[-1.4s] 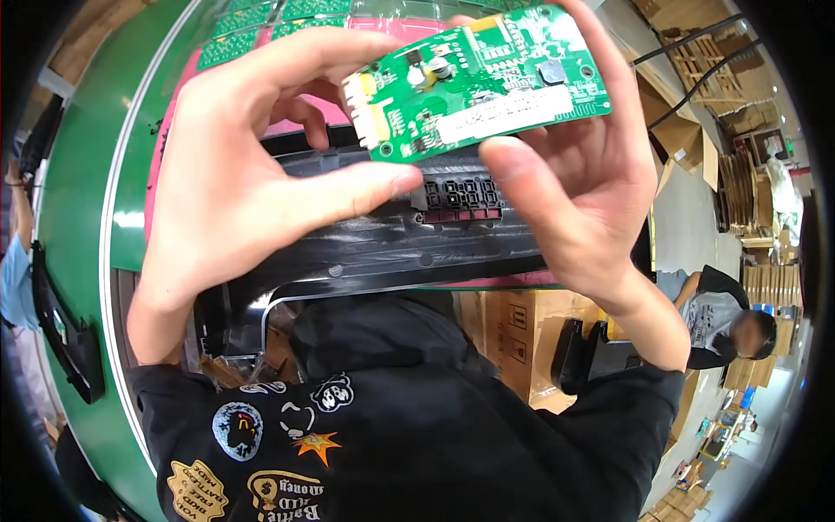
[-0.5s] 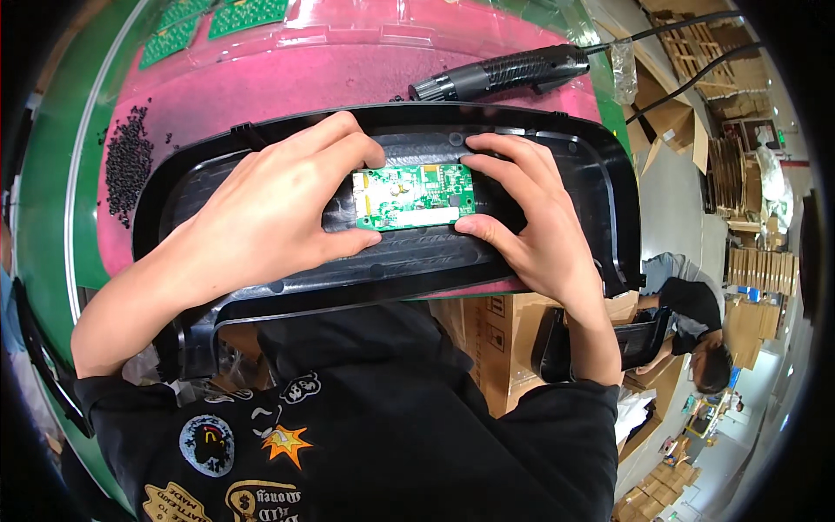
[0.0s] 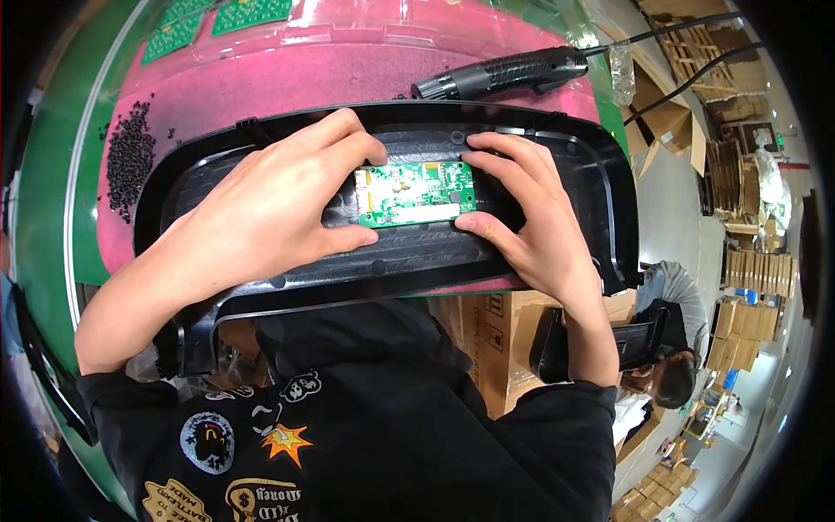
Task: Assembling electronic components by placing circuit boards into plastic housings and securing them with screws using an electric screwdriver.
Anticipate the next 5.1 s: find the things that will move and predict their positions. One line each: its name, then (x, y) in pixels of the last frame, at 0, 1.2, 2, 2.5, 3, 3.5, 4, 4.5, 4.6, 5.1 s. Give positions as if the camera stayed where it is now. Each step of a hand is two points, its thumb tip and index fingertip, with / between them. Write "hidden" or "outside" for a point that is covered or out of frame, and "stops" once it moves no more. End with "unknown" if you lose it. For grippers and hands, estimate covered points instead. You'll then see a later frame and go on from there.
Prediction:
green circuit board with white label: (415, 193) (410, 205) (412, 193) (412, 193) (412, 193) (412, 203) (416, 202) (416, 199) (417, 199) (387, 213)
black electric screwdriver: (502, 74) (626, 106) (619, 290) (634, 313) (612, 368) (641, 318) (646, 144) (613, 103) (616, 100) (596, 244)
left hand: (351, 233)/(370, 159) (372, 199)/(386, 139) (358, 264)/(359, 230) (323, 181)/(358, 180) (369, 230)/(366, 206) (364, 206)/(366, 191) (361, 218)/(361, 200) (350, 214)/(349, 201) (350, 214)/(349, 201) (378, 221)/(378, 195)
right hand: (465, 221)/(476, 156) (768, 106)/(726, 41) unknown

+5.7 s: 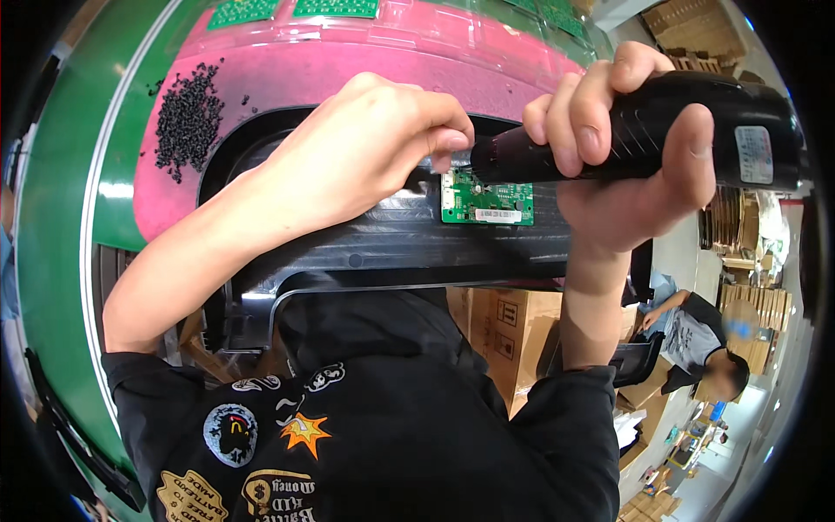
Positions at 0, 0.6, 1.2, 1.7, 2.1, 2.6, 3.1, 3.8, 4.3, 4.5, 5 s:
black electric screwdriver: (635, 136) (597, 104) (648, 185) (663, 250) (647, 242) (626, 225) (613, 216) (614, 209) (614, 215) (612, 216) (597, 180)
left hand: (452, 137)/(459, 133) (440, 125)/(430, 110) (441, 169)/(446, 149) (457, 205)/(476, 187) (466, 176)/(479, 165) (448, 129)/(454, 111) (443, 136)/(451, 121) (439, 147)/(442, 129) (433, 146)/(435, 130) (432, 145)/(434, 129) (433, 155)/(442, 133)
right hand: (731, 141)/(625, 69) (686, 82)/(567, 50) (800, 268)/(755, 143) (779, 380)/(783, 270) (745, 415)/(757, 257) (729, 329)/(657, 183) (723, 314)/(644, 169) (739, 285)/(668, 156) (729, 296)/(655, 169) (725, 296)/(651, 167) (694, 216)/(557, 125)

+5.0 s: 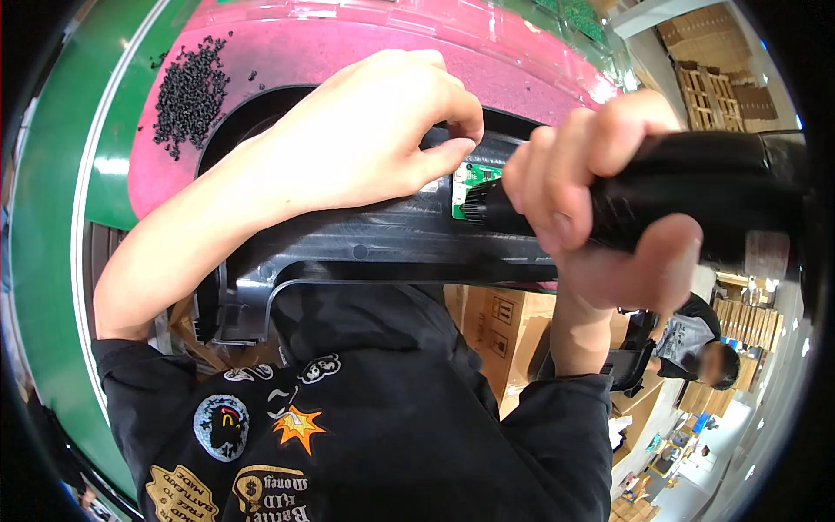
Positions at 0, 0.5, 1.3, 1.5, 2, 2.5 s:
black electric screwdriver: (639, 196) (669, 238) (696, 229) (692, 223) (692, 226) (698, 227)
left hand: (451, 148)/(462, 126) (455, 194)/(462, 176) (455, 174)/(468, 158) (453, 170)/(463, 157) (449, 166)/(461, 156) (440, 57)/outside
right hand: (732, 245)/(597, 133) (778, 341)/(755, 222) (754, 245)/(706, 184) (746, 235)/(700, 178) (744, 239)/(699, 184) (720, 235)/(667, 174)

